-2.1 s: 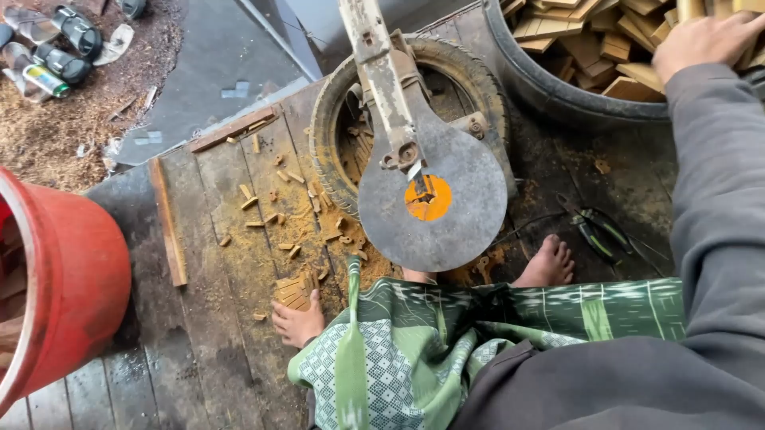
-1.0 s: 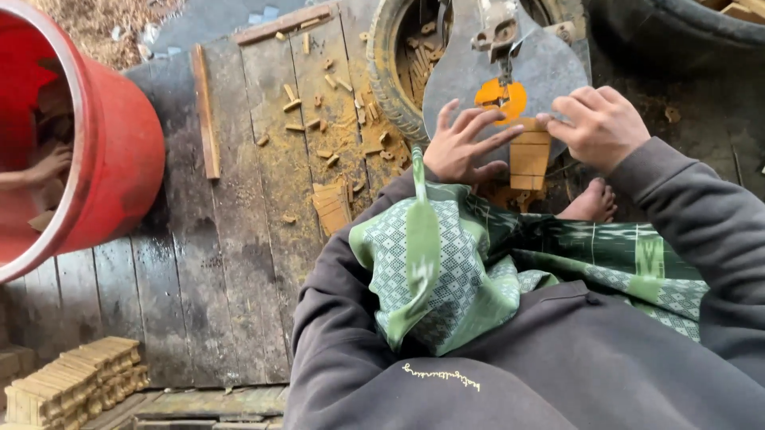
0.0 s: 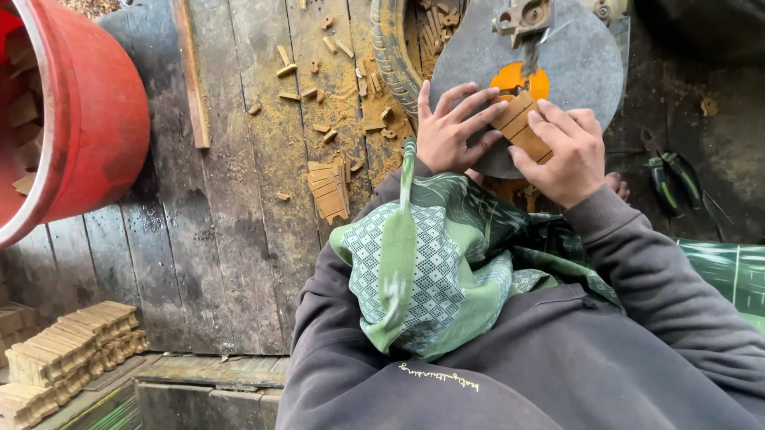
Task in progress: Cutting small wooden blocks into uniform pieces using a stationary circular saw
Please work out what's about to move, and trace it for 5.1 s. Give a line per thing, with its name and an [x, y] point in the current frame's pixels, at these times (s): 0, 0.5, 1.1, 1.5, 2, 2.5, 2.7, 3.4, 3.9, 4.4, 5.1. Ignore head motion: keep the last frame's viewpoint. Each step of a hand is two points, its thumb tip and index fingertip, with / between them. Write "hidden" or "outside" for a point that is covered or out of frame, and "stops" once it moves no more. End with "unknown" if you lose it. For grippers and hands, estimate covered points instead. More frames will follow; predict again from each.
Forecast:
narrow grooved wooden block: [526, 128] [526, 124] [520, 121] [520, 119] [522, 118] [530, 116] [535, 112] [543, 99] [541, 95] [538, 94] [537, 90]
left hand: [500, 133]/[507, 104] [501, 129]/[504, 100] [498, 126]/[502, 97] [498, 126]/[502, 96] [500, 125]/[502, 96] [501, 124]/[504, 99] [505, 129]/[513, 74] [522, 129]/[515, 77] [522, 124]/[515, 72] [521, 121]/[514, 70] [519, 117]/[513, 65]
right hand: [513, 145]/[532, 113] [511, 141]/[530, 115] [507, 138]/[524, 112] [509, 136]/[526, 110] [512, 133]/[527, 109] [522, 132]/[530, 106] [532, 132]/[532, 103] [529, 118]/[534, 91] [528, 115]/[534, 87] stops

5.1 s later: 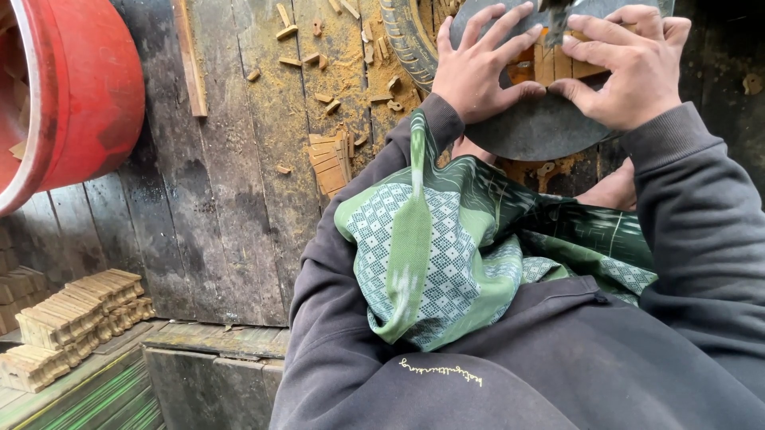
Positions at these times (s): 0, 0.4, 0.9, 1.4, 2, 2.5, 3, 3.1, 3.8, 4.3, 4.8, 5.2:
narrow grooved wooden block: [567, 60] [567, 57] [570, 52] [570, 48] [565, 38] [550, 30] [537, 27] [536, 15] [623, 66] [562, 99] [556, 97] [555, 94]
left hand: [543, 90]/[541, 30] [543, 87]/[540, 27] [544, 86]/[538, 25] [544, 80]/[537, 20] [537, 76]/[531, 22] [529, 67]/[508, 51] [526, 57]/[506, 43] [525, 49]/[503, 40] [493, 43]/[505, 20] [532, 98]/[538, 72] [531, 93]/[535, 72] [528, 90]/[532, 70]
right hand: [551, 84]/[564, 50] [550, 81]/[566, 47] [552, 76]/[566, 42] [554, 72]/[567, 42] [557, 56]/[569, 36] [558, 45]/[568, 30] [567, 32]/[570, 17] [571, 21]/[579, 11] [601, 97]/[629, 88] [542, 124]/[569, 87] [536, 118]/[562, 86] [536, 113]/[560, 81]

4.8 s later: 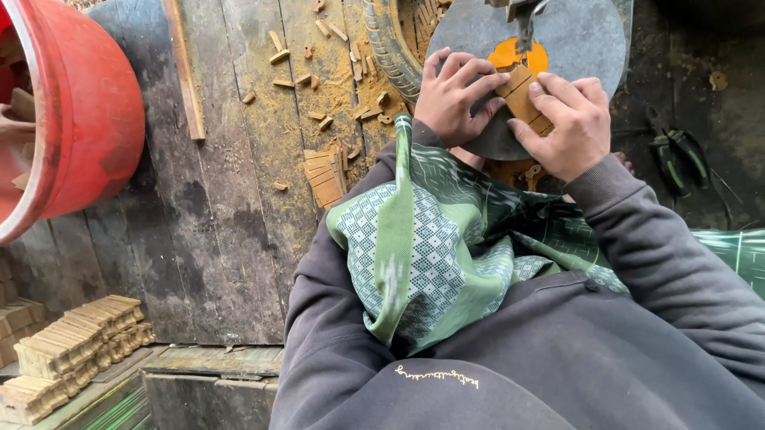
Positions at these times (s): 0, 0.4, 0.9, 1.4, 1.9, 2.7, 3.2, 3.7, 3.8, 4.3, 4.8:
narrow grooved wooden block: [527, 100] [525, 98] [524, 96] [524, 94] [539, 83] [539, 63] [537, 59] [533, 52] [531, 48] [521, 46] [511, 43]
left hand: [504, 98]/[506, 79] [502, 96]/[504, 77] [501, 92]/[502, 72] [497, 86]/[503, 73] [504, 90]/[509, 56] [511, 87]/[507, 58] [514, 84]/[504, 58] [511, 87]/[502, 59] [504, 76]/[497, 66] [506, 75]/[489, 72] [504, 70]/[491, 63]
right hand: [511, 121]/[532, 90] [510, 116]/[529, 86] [508, 112]/[528, 83] [510, 111]/[529, 83] [531, 98]/[533, 74] [526, 82]/[528, 57] [527, 78]/[528, 55] [533, 62]/[533, 56] [534, 58]/[533, 56] [532, 48]/[533, 51] [534, 42]/[536, 44]

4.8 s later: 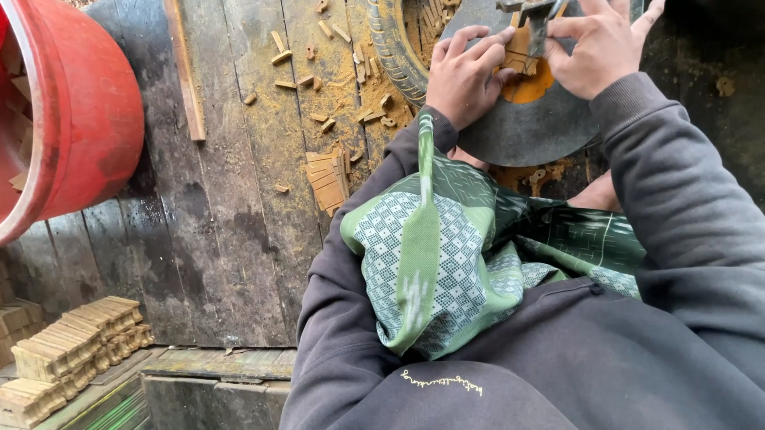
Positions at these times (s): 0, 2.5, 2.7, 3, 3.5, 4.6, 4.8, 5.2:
narrow grooved wooden block: [522, 42] hidden [319, 183] stops
wide grooved wooden block: hidden hidden outside [616, 126] [541, 144] [524, 118] stops
left hand: [513, 69]/[499, 62] [355, 137]/[326, 121] [426, 92]/[427, 71] [505, 117]/[507, 91] [456, 91]/[463, 79] [500, 118]/[511, 87] stops

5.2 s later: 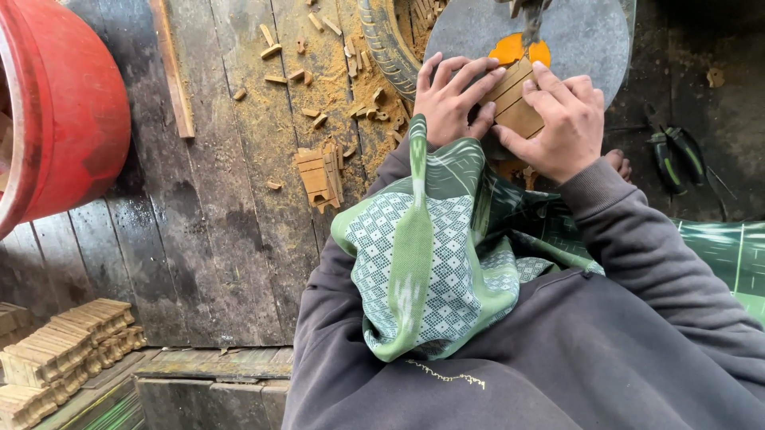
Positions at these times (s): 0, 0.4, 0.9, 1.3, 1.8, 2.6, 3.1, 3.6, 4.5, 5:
wide grooved wooden block: [519, 100] [520, 99] [520, 98] [537, 91] [549, 76] [549, 70] [548, 64] [547, 59] [547, 49] [546, 45]
left hand: [492, 102]/[504, 70] [493, 102]/[503, 72] [496, 104]/[503, 72] [505, 114]/[506, 75] [523, 118]/[513, 50] [523, 111]/[513, 42] [523, 106]/[512, 39] [523, 100]/[511, 33] [523, 91]/[509, 25] [522, 86]/[506, 22]
right hand: [497, 128]/[526, 91] [498, 127]/[526, 92] [502, 127]/[527, 89] [525, 122]/[533, 81] [531, 111]/[538, 63] [530, 104]/[536, 57] [532, 100]/[538, 51] [531, 93]/[538, 44] [532, 87]/[536, 39] [534, 81]/[538, 38]

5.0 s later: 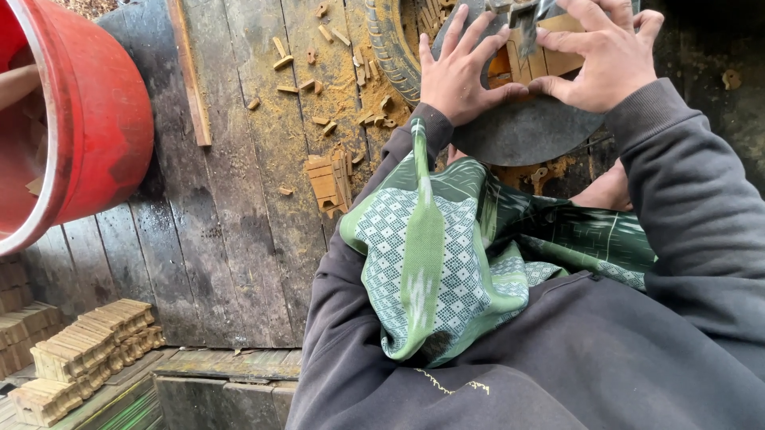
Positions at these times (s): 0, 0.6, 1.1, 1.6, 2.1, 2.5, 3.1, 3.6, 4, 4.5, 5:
wide grooved wooden block: [547, 51] [545, 46] [532, 41] [514, 40] [550, 16] [564, 93] [534, 113] [534, 109] [532, 105] [534, 102] [549, 85]
left hand: [525, 92]/[508, 30] [526, 90]/[505, 24] [510, 74]/[483, 55] [507, 74]/[471, 65] [461, 56]/[458, 47] [508, 107]/[497, 79] [507, 116]/[513, 85] [508, 114]/[511, 81] [508, 111]/[510, 80] [508, 110]/[509, 78] [514, 109]/[518, 55]
right hand: [536, 87]/[540, 45] [536, 69]/[542, 39] [536, 55]/[545, 41] [534, 42]/[547, 29] [563, 0]/outside [539, 131]/[579, 102] [513, 145]/[540, 105] [514, 138]/[539, 102] [515, 133]/[538, 98] [518, 131]/[539, 95] [548, 110]/[545, 81]

